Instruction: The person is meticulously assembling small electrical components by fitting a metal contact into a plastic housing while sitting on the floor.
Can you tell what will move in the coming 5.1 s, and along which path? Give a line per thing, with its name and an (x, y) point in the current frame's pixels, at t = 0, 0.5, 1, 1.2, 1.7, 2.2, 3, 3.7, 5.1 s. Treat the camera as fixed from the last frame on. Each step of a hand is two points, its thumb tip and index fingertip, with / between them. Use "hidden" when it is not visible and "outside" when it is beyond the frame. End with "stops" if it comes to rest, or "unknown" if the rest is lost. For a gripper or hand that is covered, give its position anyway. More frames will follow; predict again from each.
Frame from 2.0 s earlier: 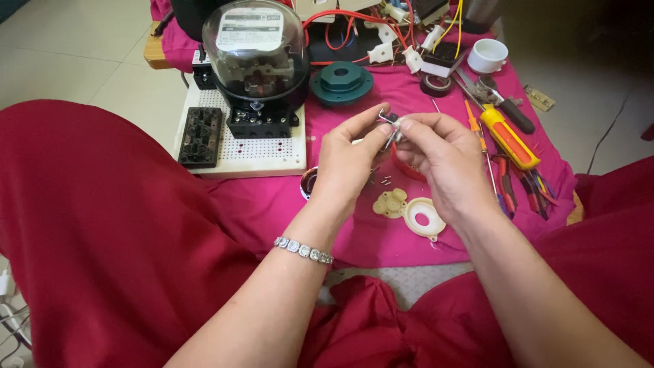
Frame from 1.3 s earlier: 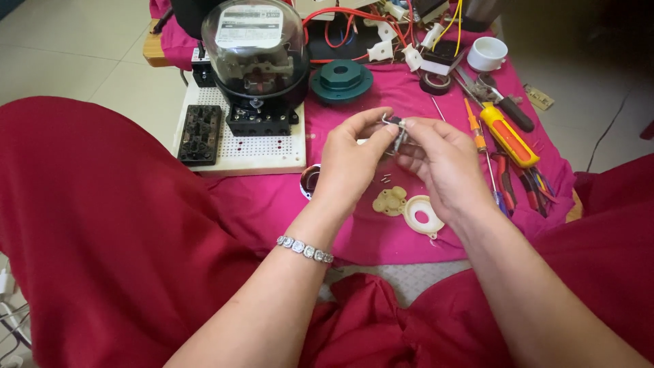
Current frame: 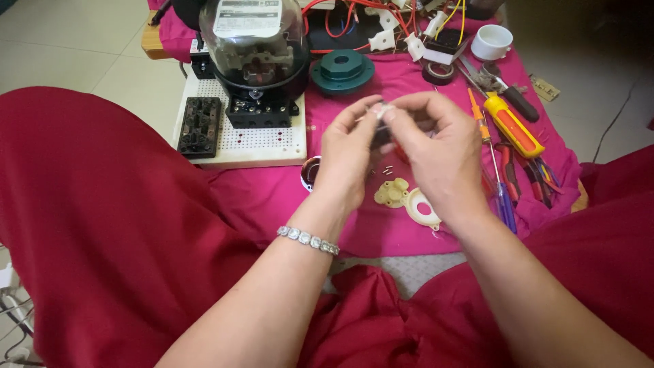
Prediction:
small metal and black electrical component: (380, 129) (373, 118) (385, 123) (372, 121) (391, 127) (379, 122) (369, 126) (368, 123) (364, 128)
small white wad of tissue: (383, 109) (378, 117) (395, 111) (376, 119) (398, 107) (394, 110) (379, 117) (376, 137) (376, 122)
left hand: (378, 104)/(377, 98) (367, 98)/(369, 93) (377, 107)/(380, 102) (362, 105)/(367, 103) (383, 109)/(386, 106) (367, 104)/(365, 112) (364, 107)/(367, 117) (360, 107)/(360, 111) (360, 103)/(365, 123)
right hand: (385, 117)/(385, 109) (387, 120)/(386, 115) (405, 115)/(403, 113) (386, 124)/(385, 120) (407, 109)/(403, 109) (406, 109)/(403, 106) (385, 127)/(383, 115) (382, 133)/(380, 122) (381, 121)/(382, 112)

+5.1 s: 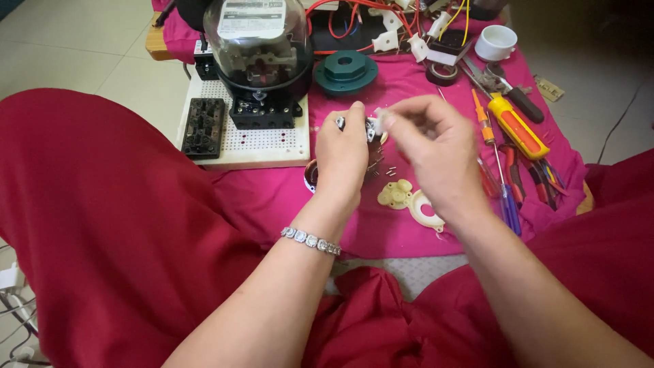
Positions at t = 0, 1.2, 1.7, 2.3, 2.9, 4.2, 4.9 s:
small metal and black electrical component: (368, 128) (372, 128) (371, 126) (369, 119) (379, 120) (389, 118) (389, 111)
small white wad of tissue: (380, 122) (383, 123) (399, 119) (378, 136) (408, 115) stops
left hand: (365, 103)/(369, 123) (366, 102)/(372, 120) (358, 99)/(366, 120) (361, 105)/(372, 129) (371, 108)/(379, 131) (390, 100)/(384, 92) (380, 96)/(388, 94)
right hand: (386, 121)/(386, 112) (392, 128)/(389, 116) (403, 112)/(404, 97) (378, 126)/(385, 113) (410, 104)/(415, 97) (405, 115)/(408, 108) (402, 115)/(403, 110)

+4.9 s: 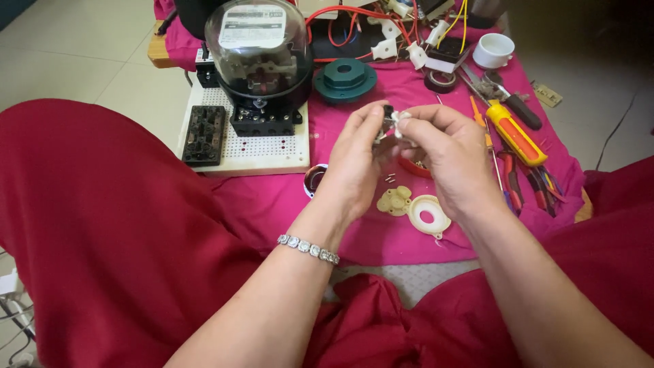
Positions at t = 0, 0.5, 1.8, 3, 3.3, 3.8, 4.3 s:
small metal and black electrical component: (386, 120) (395, 117) (394, 122) (403, 137) (403, 143) (412, 129) (412, 133)
small white wad of tissue: (401, 122) (409, 118) (423, 132) (421, 132) (417, 133) (419, 121) (422, 131)
left hand: (378, 105)/(385, 102) (388, 107)/(389, 101) (415, 133)/(404, 98) (413, 147)/(408, 145) (418, 154)/(413, 149) (409, 132)/(408, 141) (404, 133)/(405, 154)
right hand: (400, 123)/(400, 118) (411, 116)/(412, 109) (417, 122)/(415, 116) (421, 123)/(422, 118) (416, 119)/(413, 121) (423, 124)/(409, 113) (424, 135)/(409, 123)

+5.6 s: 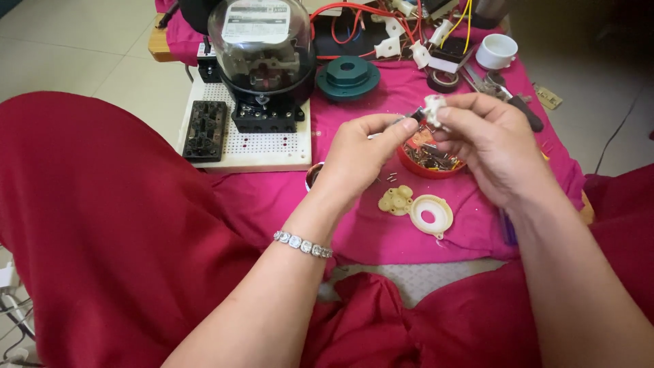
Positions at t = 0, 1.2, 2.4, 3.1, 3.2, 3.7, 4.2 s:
small metal and black electrical component: (414, 119) (410, 135) (418, 128) (414, 129) (415, 130) (418, 122) (429, 124)
small white wad of tissue: (433, 109) (417, 121) (428, 123) (422, 117) (420, 116) (431, 124) hidden
left hand: (407, 127)/(412, 128) (411, 150)/(403, 136) (409, 142)/(405, 130) (415, 143)/(406, 131) (419, 142)/(406, 133) (419, 140)/(408, 130) (432, 142)/(425, 129)
right hand: (447, 113)/(440, 106) (428, 123)/(417, 114) (434, 117)/(432, 116) (431, 117)/(430, 117) (430, 118)/(429, 115) (438, 112)/(433, 110) (446, 108)/(436, 107)

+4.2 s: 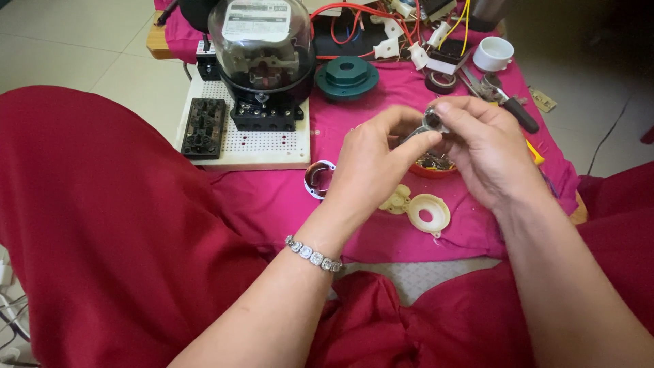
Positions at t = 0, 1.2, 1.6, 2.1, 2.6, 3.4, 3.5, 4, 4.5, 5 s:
small metal and black electrical component: (429, 123) (405, 119) (405, 115) (402, 120) (392, 123) (400, 119) (397, 126) (401, 127) (399, 120) (401, 117)
small white wad of tissue: hidden (406, 110) (408, 114) (413, 128) (412, 127) (410, 125) (404, 119) (407, 114) (410, 122) (419, 118)
left hand: (432, 141)/(425, 128) (395, 115)/(409, 104) (401, 118)/(408, 101) (402, 131)/(403, 100) (396, 143)/(396, 107) (400, 141)/(401, 98) (402, 145)/(404, 102) (409, 143)/(403, 104) (400, 139)/(395, 100) (403, 135)/(395, 99)
right hand: (446, 108)/(436, 106) (417, 118)/(414, 109) (419, 118)/(414, 112) (417, 126)/(417, 119) (411, 134)/(407, 124) (418, 124)/(425, 115) (411, 122)/(419, 111) (419, 121)/(416, 107) (421, 126)/(414, 114) (431, 115)/(427, 103)

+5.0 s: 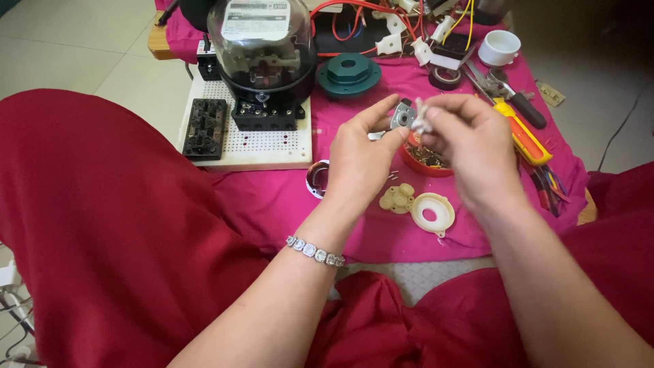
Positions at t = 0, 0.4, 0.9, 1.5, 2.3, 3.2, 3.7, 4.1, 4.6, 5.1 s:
small metal and black electrical component: (402, 117) (402, 117) (394, 112) (406, 114) (405, 111) (409, 118) (404, 112) (410, 115) (408, 112) (387, 108)
small white wad of tissue: (420, 118) (416, 113) (405, 115) (416, 116) (406, 117) (418, 112) (416, 115) (421, 111) (430, 107) (404, 112)
left hand: (404, 135)/(396, 98) (409, 140)/(399, 96) (397, 136)/(390, 87) (402, 144)/(400, 90) (400, 141)/(404, 89) (405, 147)/(412, 92) (400, 142)/(400, 87) (405, 146)/(406, 91) (411, 139)/(398, 89) (382, 105)/(374, 92)
right hand: (431, 114)/(428, 102) (427, 106)/(422, 101) (409, 127)/(408, 115) (424, 123)/(423, 111) (414, 123)/(415, 113) (430, 117)/(429, 112) (423, 122)/(421, 118) (431, 118)/(430, 113) (440, 111)/(441, 106) (413, 113)/(414, 104)

